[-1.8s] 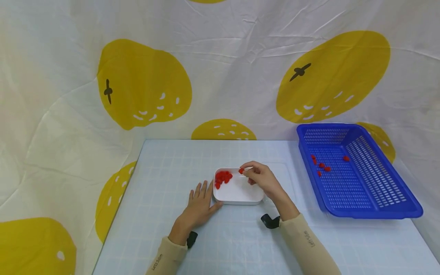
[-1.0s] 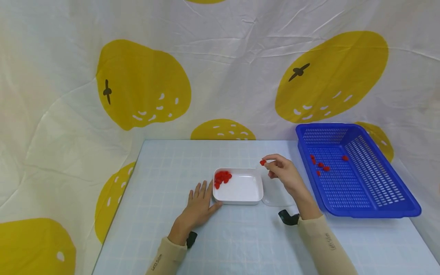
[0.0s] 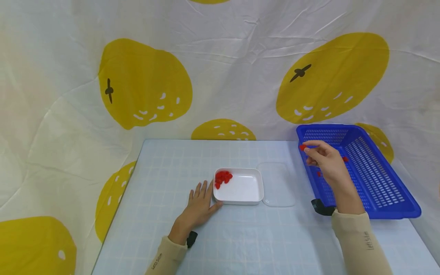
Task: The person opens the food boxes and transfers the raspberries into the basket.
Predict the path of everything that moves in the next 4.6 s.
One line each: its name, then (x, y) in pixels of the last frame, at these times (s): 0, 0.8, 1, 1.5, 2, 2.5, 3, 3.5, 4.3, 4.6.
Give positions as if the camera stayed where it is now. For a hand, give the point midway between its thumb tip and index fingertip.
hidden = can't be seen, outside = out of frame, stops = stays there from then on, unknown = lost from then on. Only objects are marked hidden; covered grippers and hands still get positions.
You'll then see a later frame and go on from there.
red raspberry: (302, 147) (321, 145) (323, 145) hidden hidden hidden hidden hidden hidden hidden
right hand: (305, 147) (325, 145) (326, 145) (326, 147) (315, 140) (281, 147) (253, 157) (240, 166) (231, 176) (230, 179)

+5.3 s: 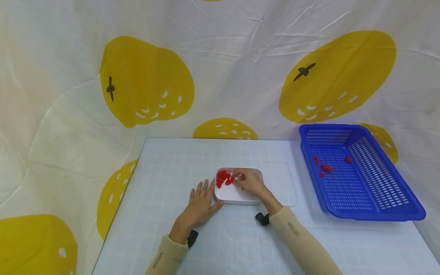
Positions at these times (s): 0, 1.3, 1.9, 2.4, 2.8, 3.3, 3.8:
red raspberry: (232, 180) (231, 177) (237, 172) (246, 169) (257, 165) (277, 157) (306, 146)
right hand: (233, 181) (232, 178) (237, 173) (247, 170) (259, 166) (280, 158) (310, 147)

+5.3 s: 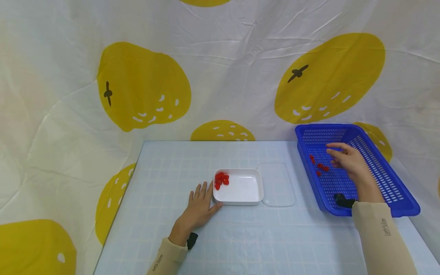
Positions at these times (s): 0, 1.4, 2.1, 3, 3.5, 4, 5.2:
right hand: (328, 148) (253, 158) (230, 171) (226, 182) stops

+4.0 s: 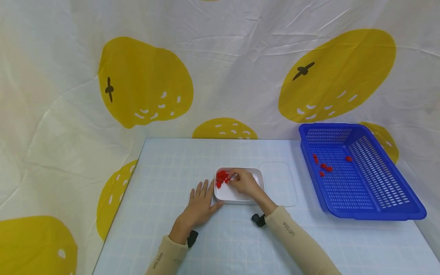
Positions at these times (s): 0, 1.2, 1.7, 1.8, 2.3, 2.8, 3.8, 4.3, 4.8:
red raspberry: (227, 181) (227, 180) (235, 174) (238, 173) (253, 166) (273, 159) (320, 149) (329, 149) (327, 161)
right hand: (228, 182) (228, 181) (235, 176) (238, 175) (255, 168) (276, 160) (325, 150) (333, 150) (333, 151)

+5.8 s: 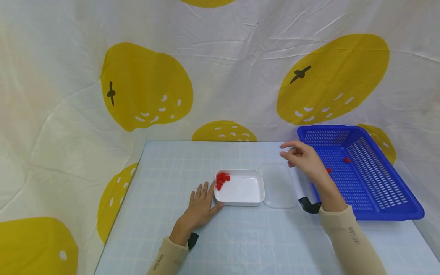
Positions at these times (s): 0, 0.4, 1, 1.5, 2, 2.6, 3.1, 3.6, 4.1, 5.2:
red raspberry: (228, 178) (228, 178) (228, 178) (228, 178) (228, 179) (229, 182) (229, 181) (228, 181) (229, 182) (243, 174)
right hand: (282, 151) (253, 161) (233, 172) (228, 178) (229, 182) (230, 184) (228, 182) (228, 182) (229, 183) (244, 176)

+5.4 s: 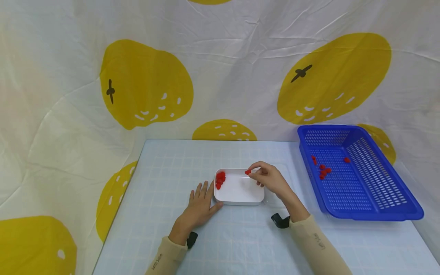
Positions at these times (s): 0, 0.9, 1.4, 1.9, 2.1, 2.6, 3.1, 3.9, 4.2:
red raspberry: (247, 172) (276, 163) (298, 156) (320, 151) (324, 150) (326, 152) hidden hidden hidden
right hand: (248, 174) (279, 164) (302, 157) (323, 152) (328, 152) (328, 153) (329, 147) (282, 148) (262, 154)

